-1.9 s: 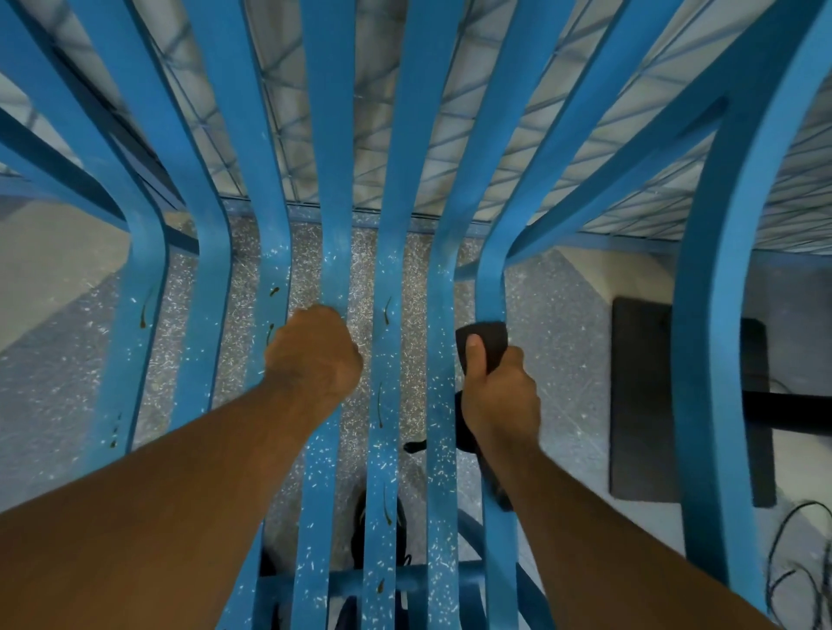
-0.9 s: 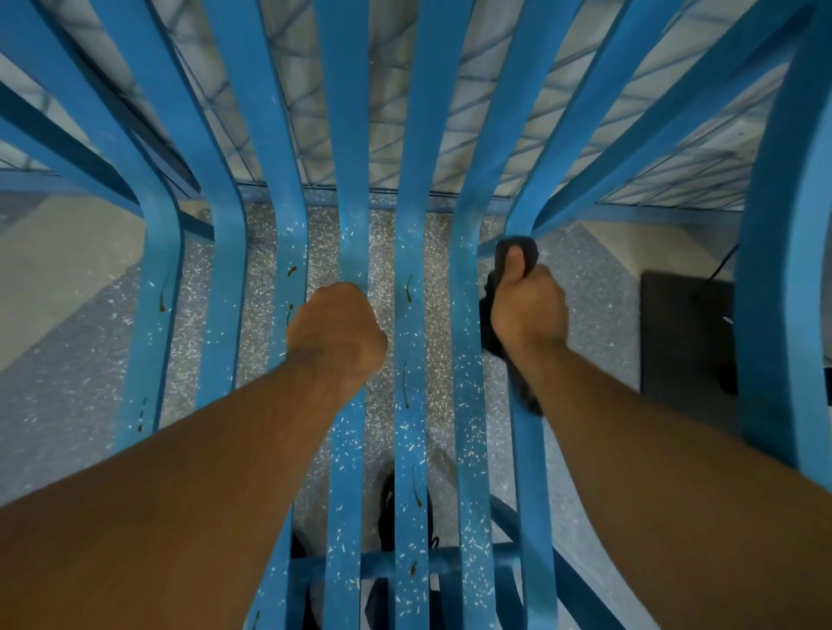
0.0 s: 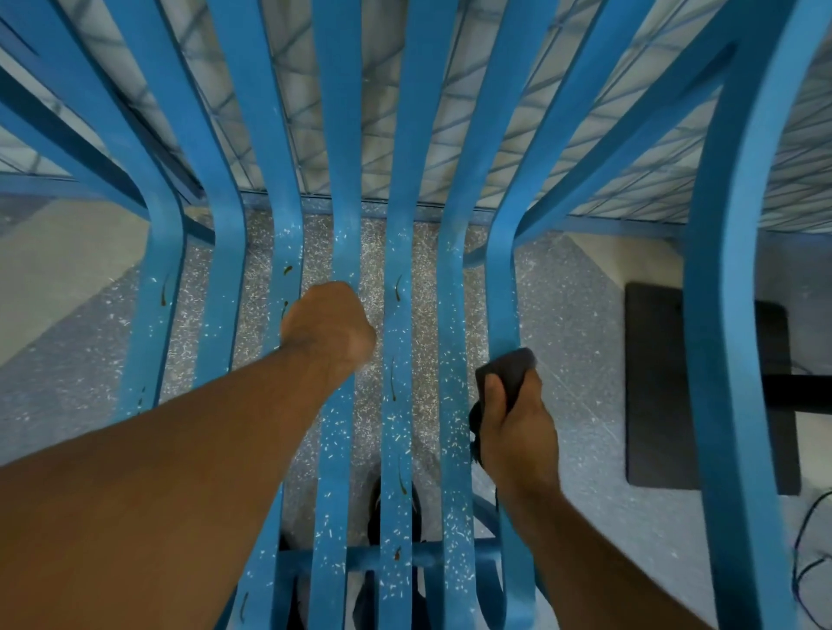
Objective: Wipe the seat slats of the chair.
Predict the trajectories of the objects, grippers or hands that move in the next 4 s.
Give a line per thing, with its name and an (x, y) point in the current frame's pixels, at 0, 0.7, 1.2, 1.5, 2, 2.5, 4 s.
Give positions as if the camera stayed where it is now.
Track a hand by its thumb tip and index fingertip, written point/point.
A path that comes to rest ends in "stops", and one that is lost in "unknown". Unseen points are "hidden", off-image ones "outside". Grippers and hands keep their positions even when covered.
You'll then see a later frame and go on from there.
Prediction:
dark cleaning cloth: (499, 387) (486, 286) (498, 462) (503, 511) (516, 589) outside (450, 532)
left hand: (354, 331)/(347, 332) (351, 333)/(345, 334) (373, 340)/(325, 293) (362, 408)/(356, 357) (372, 574)/(358, 521) (334, 595)/(321, 540) (318, 501)/(299, 455)
right hand: (494, 377)/(512, 367) (491, 259)/(503, 277) (502, 474)/(530, 439) (480, 553)/(537, 490) (509, 611)/(538, 552) outside (433, 542)/(483, 497)

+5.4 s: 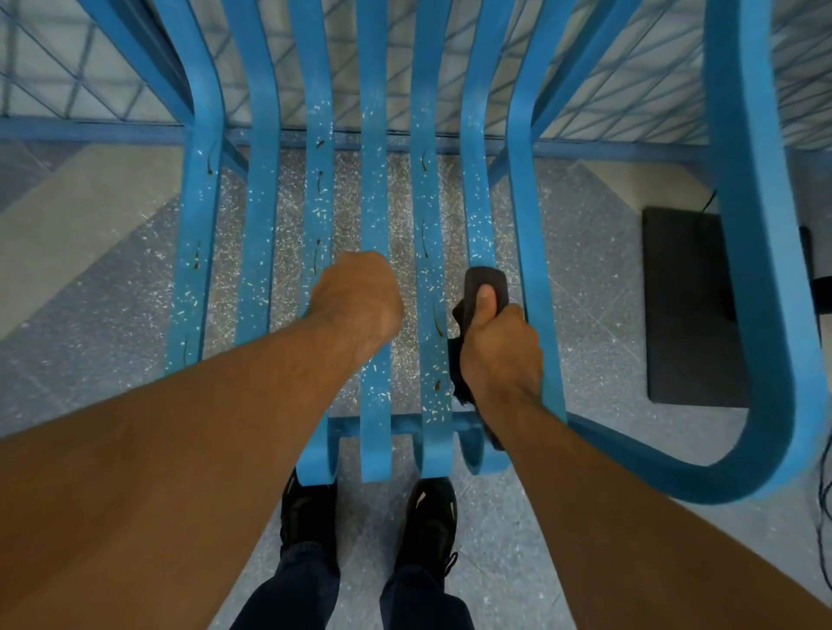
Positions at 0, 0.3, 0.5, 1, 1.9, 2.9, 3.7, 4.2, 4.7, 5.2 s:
dark cleaning cloth: (474, 316) (484, 322) (476, 301) (479, 296) (470, 221) (474, 62) (467, 171) (477, 44) (467, 179) (483, 348)
left hand: (384, 306)/(374, 309) (378, 283)/(375, 284) (385, 282)/(380, 281) (390, 276)/(382, 279) (382, 209)/(376, 204) (390, 208)/(380, 205) (384, 209)/(380, 207) (394, 206)/(381, 206) (382, 213)/(379, 210) (409, 254)/(360, 221)
right hand: (486, 285)/(490, 317) (472, 342)/(505, 315) (472, 283)/(485, 306) (466, 315)/(502, 288) (463, 214)/(478, 233) (481, 41)/(489, 56) (475, 146)/(476, 167) (497, 28)/(499, 36) (474, 157)/(479, 182) (477, 353)/(495, 351)

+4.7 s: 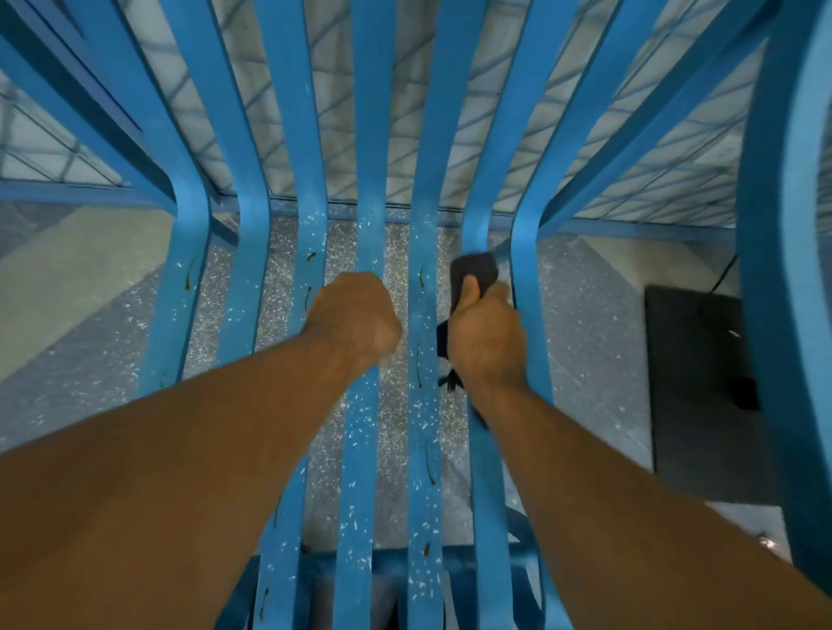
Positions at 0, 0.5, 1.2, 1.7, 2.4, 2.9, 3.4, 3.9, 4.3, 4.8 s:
dark cleaning cloth: (467, 292) (480, 498) (478, 567) outside (421, 581) (437, 628) (402, 589) (412, 528) (412, 518) (413, 498)
left hand: (374, 332)/(369, 335) (400, 392)/(348, 347) (381, 594)/(360, 533) outside/(316, 566) outside/(297, 561) (320, 582)/(318, 508) (303, 552)/(296, 491) (277, 508)/(260, 457) (282, 476)/(236, 421) (258, 438)/(197, 383)
right hand: (475, 275)/(480, 294) (474, 515)/(493, 495) (459, 604)/(519, 531) outside outside/(452, 559) outside/(442, 581) outside/(443, 562) (395, 531)/(438, 517) (399, 503)/(431, 534) (395, 505)/(445, 484)

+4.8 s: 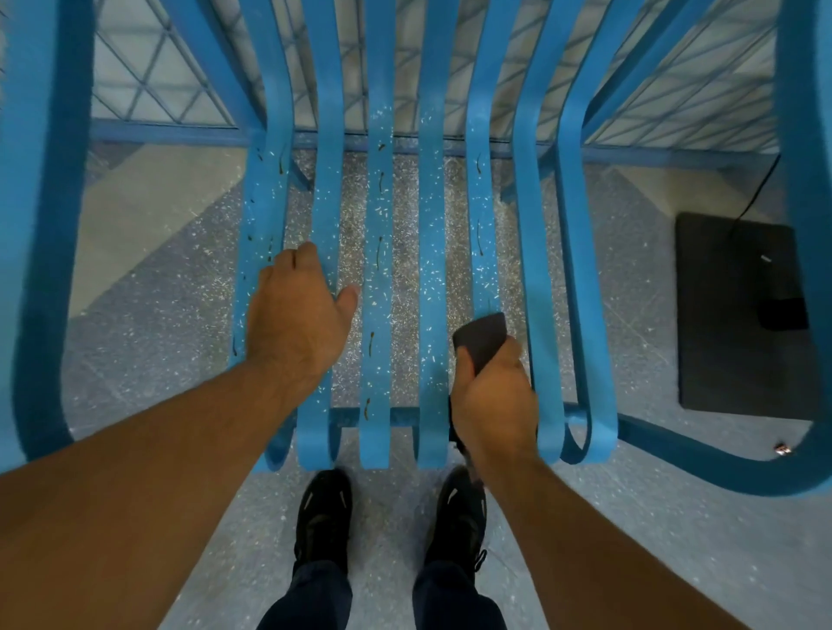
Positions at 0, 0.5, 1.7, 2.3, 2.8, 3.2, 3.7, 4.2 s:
dark cleaning cloth: (477, 347) (478, 322) (474, 276) (473, 261) (470, 249) (470, 222) (473, 136) (472, 227)
left hand: (357, 282)/(305, 239) (330, 288)/(328, 294) (342, 291)/(341, 287) (334, 284)/(333, 289) (339, 193)/(328, 193) (337, 199)/(331, 200) stops
right hand: (464, 347)/(503, 339) (462, 336)/(507, 309) (470, 277)/(503, 268) (477, 213)/(490, 231) (468, 195)/(483, 228) (459, 203)/(494, 178) (486, 82)/(488, 108) (476, 175)/(482, 198)

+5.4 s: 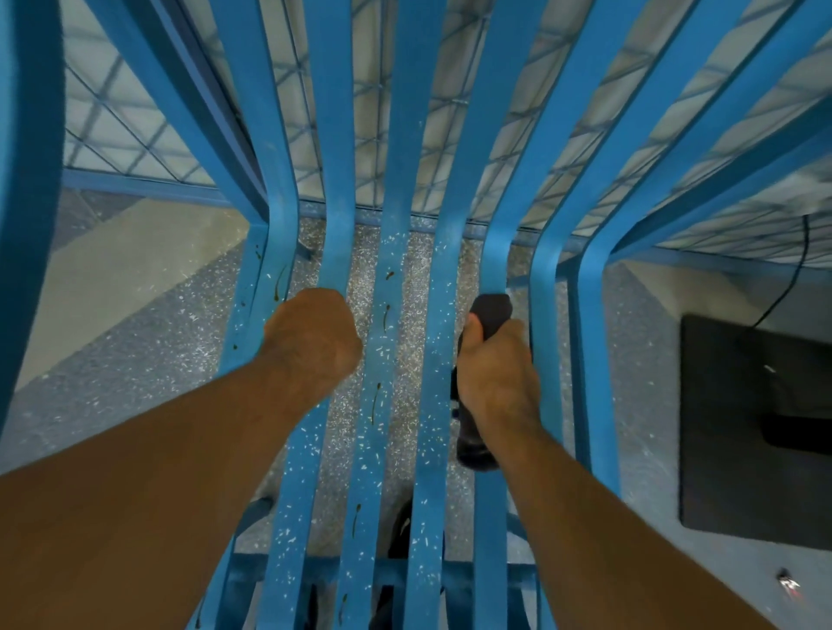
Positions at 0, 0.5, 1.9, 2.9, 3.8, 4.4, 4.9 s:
dark cleaning cloth: (477, 370) (485, 274) (485, 335) (480, 514) outside outside outside
left hand: (342, 334)/(335, 335) (342, 333)/(331, 337) (333, 335)/(331, 339) (309, 496)/(316, 447) (305, 621)/(305, 556) (299, 614)/(302, 543) (307, 595)/(303, 534)
right hand: (475, 313)/(492, 331) (486, 208)/(507, 227) (473, 278)/(497, 292) (460, 581)/(502, 518) outside outside outside

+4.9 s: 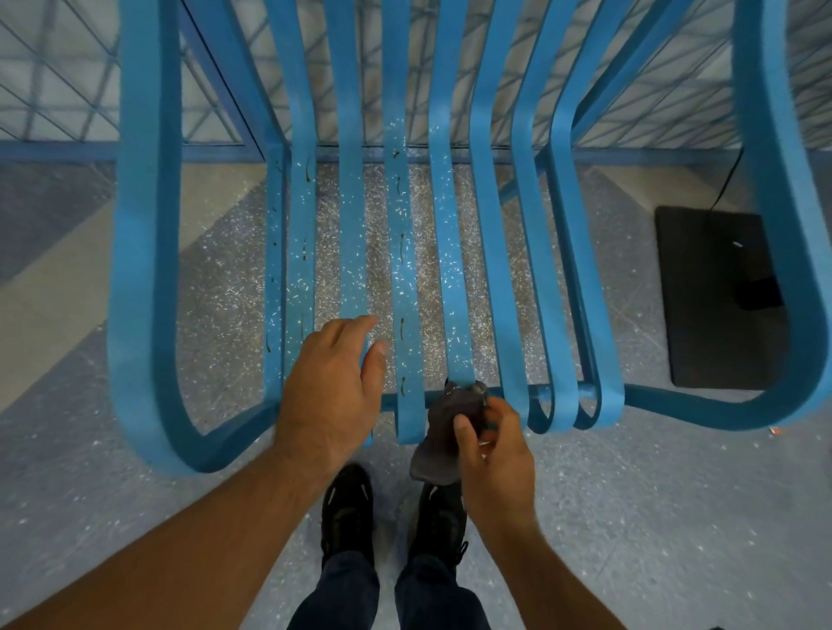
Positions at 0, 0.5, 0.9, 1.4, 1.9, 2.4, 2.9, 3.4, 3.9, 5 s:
dark cleaning cloth: (450, 429) (448, 362) (448, 352) (446, 313) (440, 261) (433, 226) (440, 275) (432, 181) (428, 176) (429, 161)
left hand: (381, 344)/(368, 319) (353, 340)/(339, 319) (352, 334)/(329, 305) (372, 296)/(341, 260) (377, 242)/(357, 251) (364, 240)/(360, 239) (367, 233)/(359, 228) (364, 234)/(352, 224) (363, 182)/(357, 182) (363, 188)/(356, 179)
right hand: (461, 419)/(469, 400) (446, 347)/(463, 355) (433, 356)/(477, 322) (438, 312)/(470, 295) (445, 231)/(455, 257) (434, 193)/(447, 220) (429, 265)/(461, 246) (442, 139)/(454, 173) (423, 141)/(446, 148) (435, 122)/(442, 144)

